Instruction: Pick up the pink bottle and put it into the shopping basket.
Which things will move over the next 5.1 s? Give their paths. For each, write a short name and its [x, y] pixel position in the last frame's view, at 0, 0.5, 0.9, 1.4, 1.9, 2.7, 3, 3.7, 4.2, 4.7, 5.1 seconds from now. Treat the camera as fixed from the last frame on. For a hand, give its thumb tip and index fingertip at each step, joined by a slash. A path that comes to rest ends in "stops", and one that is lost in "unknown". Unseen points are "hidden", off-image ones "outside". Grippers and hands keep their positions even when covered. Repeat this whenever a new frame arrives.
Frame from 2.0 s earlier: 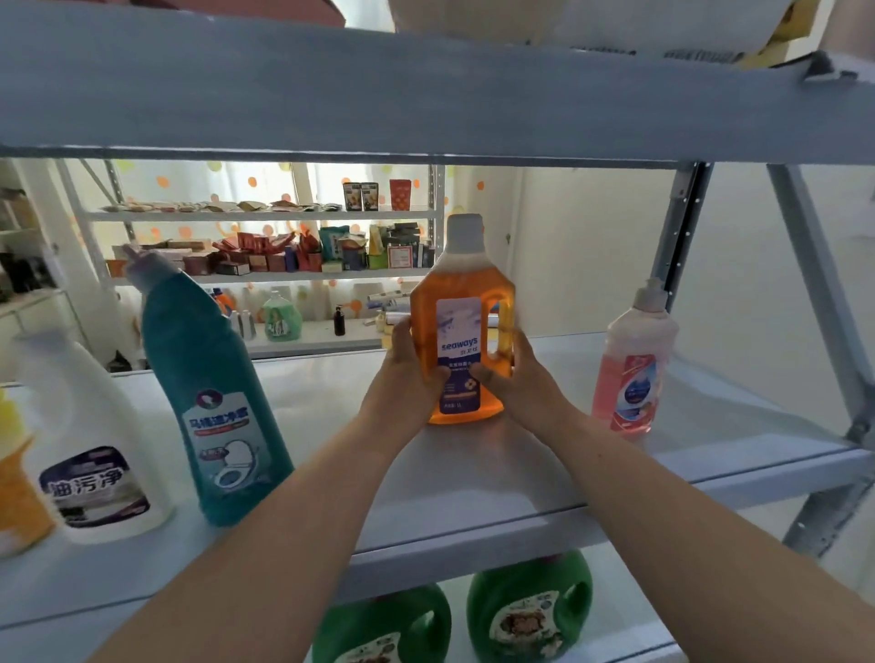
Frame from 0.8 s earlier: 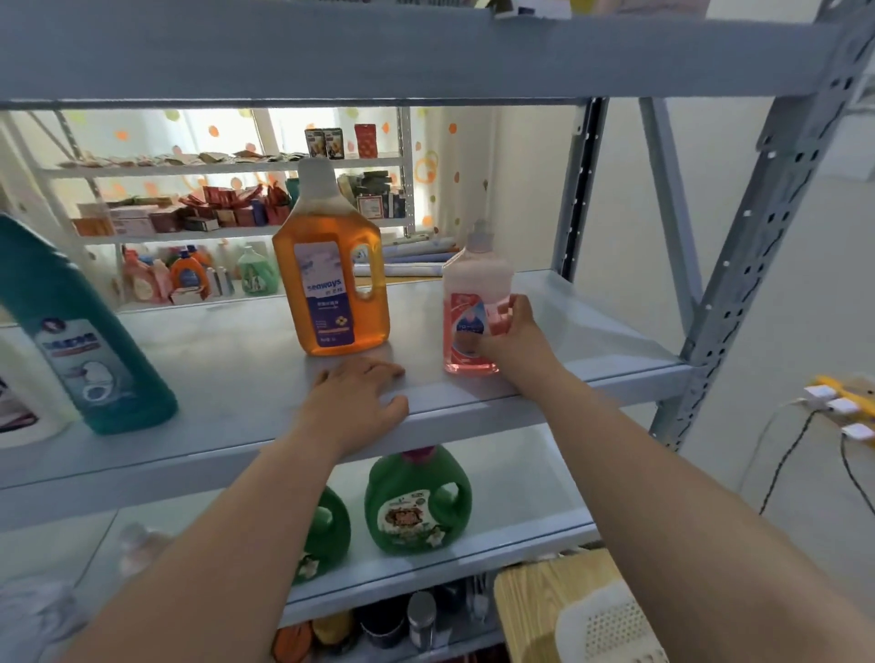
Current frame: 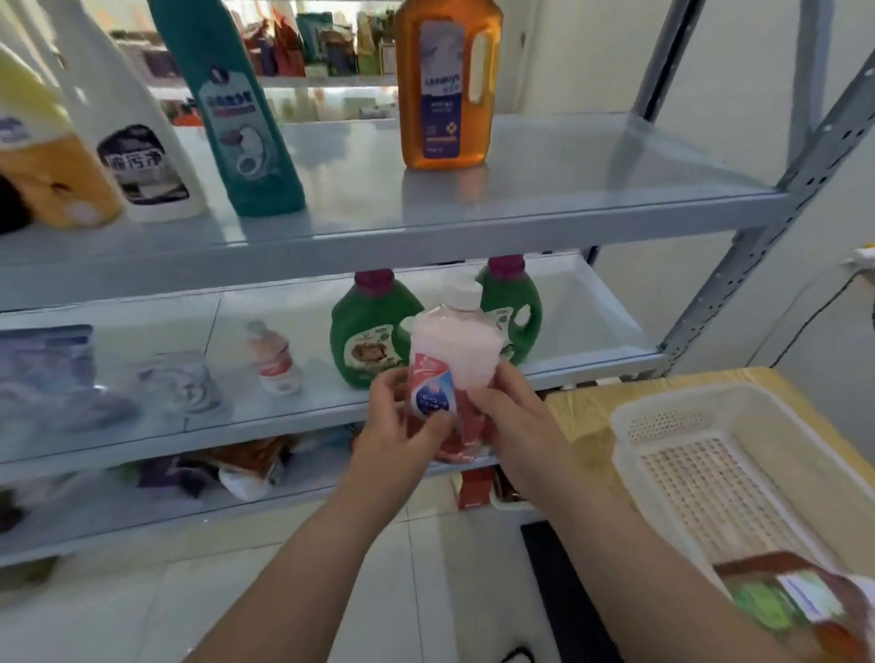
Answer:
pink bottle: [453, 379] [397, 503] [437, 470] [474, 436] [415, 435] [333, 549] [353, 554] [432, 483] [441, 460] [397, 487] [367, 532]
white bottle cap: [463, 293] [389, 409] [431, 384] [491, 348] [424, 362] [333, 535] [357, 550] [471, 445] [481, 418] [443, 454] [369, 541]
left hand: [453, 412]/[420, 375] [404, 566]/[415, 491] [410, 477]/[438, 493] [470, 440]/[462, 434] [442, 455]/[406, 423] [358, 592]/[340, 530] [371, 593]/[361, 527] [443, 525]/[424, 474] [455, 502]/[438, 451] [416, 529]/[398, 469] [378, 568]/[374, 506]
right hand: [462, 392]/[459, 361] [402, 513]/[410, 443] [465, 418]/[441, 423] [479, 389]/[493, 381] [438, 399]/[441, 389] [371, 523]/[359, 498] [394, 539]/[372, 506] [454, 450]/[448, 433] [462, 448]/[452, 403] [451, 473]/[443, 433] [409, 537]/[386, 501]

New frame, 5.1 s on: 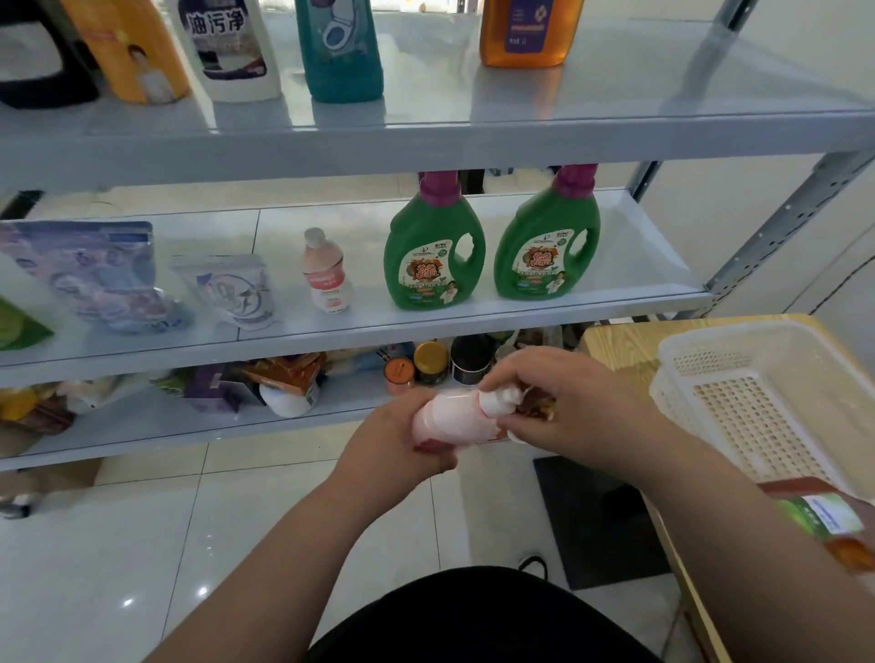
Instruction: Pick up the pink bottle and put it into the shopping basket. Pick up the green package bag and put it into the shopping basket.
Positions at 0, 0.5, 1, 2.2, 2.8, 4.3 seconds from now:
pink bottle: [455, 418] [439, 469] [546, 454] [758, 391] [715, 394] hidden
white bottle cap: [500, 401] [487, 453] [600, 439] [817, 372] [760, 385] hidden
left hand: [454, 456]/[450, 402] [439, 507]/[435, 449] [542, 498]/[541, 443] [746, 375]/[761, 364] [703, 394]/[700, 374] outside
right hand: [501, 422]/[481, 387] [475, 463]/[480, 432] [584, 449]/[586, 416] [762, 399]/[763, 407] [712, 405]/[714, 409] [65, 591]/[66, 575]

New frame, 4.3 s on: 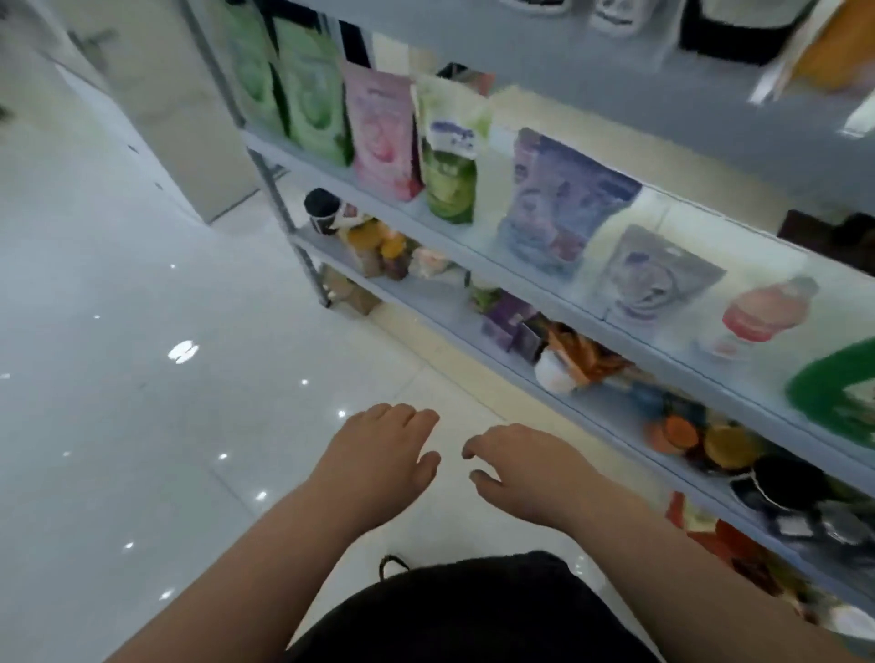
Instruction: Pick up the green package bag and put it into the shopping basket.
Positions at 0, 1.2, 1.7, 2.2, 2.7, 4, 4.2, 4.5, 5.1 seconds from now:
green Seaways pouch: [252, 66] [252, 66] [245, 60] [199, 109] [122, 116] [131, 68] [104, 52] [149, 90] [276, 206]
left hand: [437, 448]/[432, 415] [251, 153]/[265, 136] [227, 161]/[256, 150] [187, 108]/[198, 122] [123, 167]/[118, 177] [139, 115]/[133, 122] [113, 116]/[109, 121] [155, 91]/[164, 119] [270, 221]/[302, 210]
right hand: [467, 462]/[458, 441] [265, 96]/[276, 85] [252, 72]/[257, 81] [223, 105]/[221, 98] [102, 130]/[140, 155] [99, 74]/[140, 107] [98, 94]/[130, 108] [156, 135]/[181, 137] [273, 256]/[299, 265]

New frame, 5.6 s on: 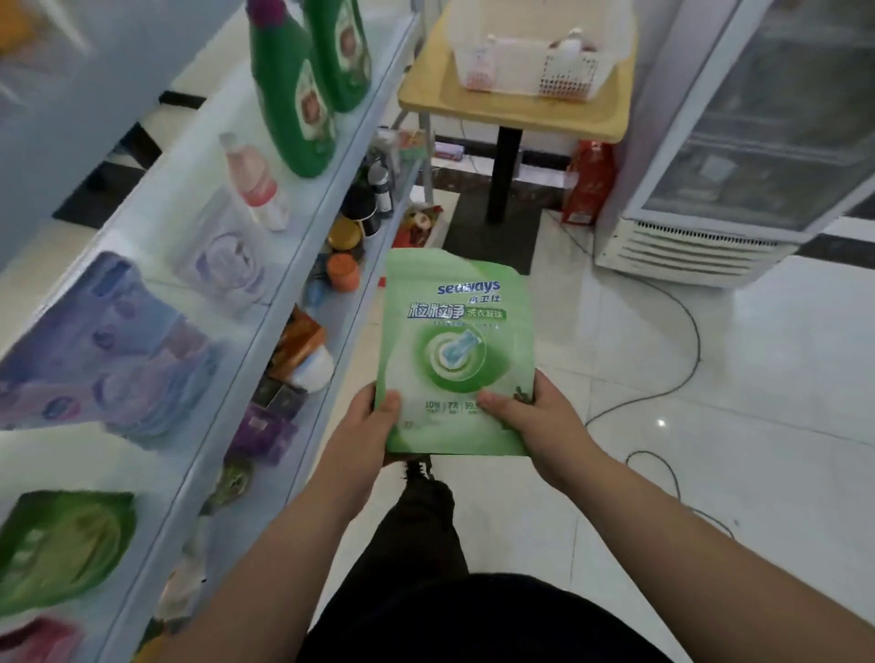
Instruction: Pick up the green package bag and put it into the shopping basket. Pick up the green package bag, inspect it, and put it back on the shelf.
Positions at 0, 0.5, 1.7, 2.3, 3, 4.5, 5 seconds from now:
green Seaways pouch: [455, 353] [513, 91] outside outside outside hidden hidden
left hand: [392, 392]/[401, 382] [465, 167]/[472, 163] [497, 46]/[494, 49] [514, 47]/[504, 58] [504, 152]/[475, 175] outside outside
right hand: [479, 399]/[485, 372] [522, 171]/[539, 169] [542, 44]/[547, 41] [540, 49]/[533, 41] [501, 140]/[482, 153] outside outside

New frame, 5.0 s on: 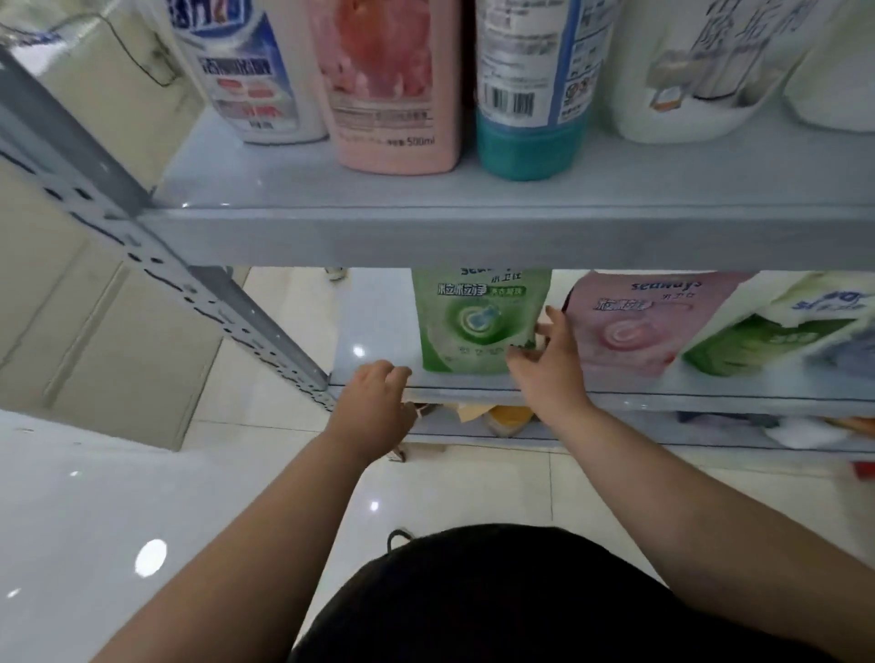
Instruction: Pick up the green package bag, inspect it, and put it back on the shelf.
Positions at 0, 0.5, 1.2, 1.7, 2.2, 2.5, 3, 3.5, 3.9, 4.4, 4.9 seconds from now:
green Seaways pouch: [479, 314] [462, 343] [524, 452] [557, 525] [457, 607] outside [515, 621] [623, 542] [561, 482] [460, 329] [468, 316]
left hand: [403, 407]/[399, 378] [401, 392]/[390, 365] [569, 526]/[590, 543] [537, 640]/[503, 546] [406, 618]/[403, 583] outside outside/[443, 612] [558, 608]/[536, 544] [529, 552]/[495, 508] [430, 383]/[417, 351] [425, 396]/[431, 367]
right hand: [510, 351]/[535, 314] [486, 368]/[502, 374] [549, 520]/[539, 506] [588, 615]/[586, 519] [504, 657]/[489, 593] outside outside/[569, 623] [685, 634]/[681, 558] [614, 532]/[609, 496] [523, 373]/[511, 352] [497, 393]/[499, 367]

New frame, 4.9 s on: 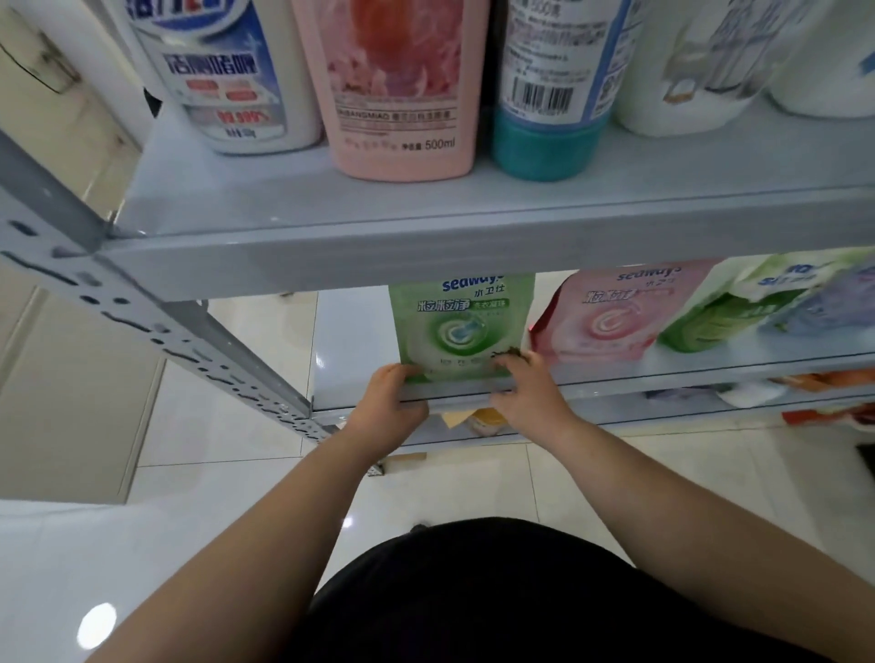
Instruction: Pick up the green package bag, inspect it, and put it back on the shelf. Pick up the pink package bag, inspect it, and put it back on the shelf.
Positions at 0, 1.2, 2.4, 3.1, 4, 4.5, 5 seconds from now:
pink Seaways pouch: [615, 314] [615, 314] [747, 536] outside [836, 522] [851, 471] [825, 476]
left hand: [420, 409]/[421, 378] [532, 407]/[530, 372] [720, 459]/[725, 418] outside [768, 583]/[767, 567] [782, 538]/[770, 505] [836, 532]/[837, 531]
right hand: [493, 398]/[490, 370] [602, 409]/[594, 404] [750, 509]/[766, 534] outside outside/[831, 539] outside [863, 502]/[793, 455]

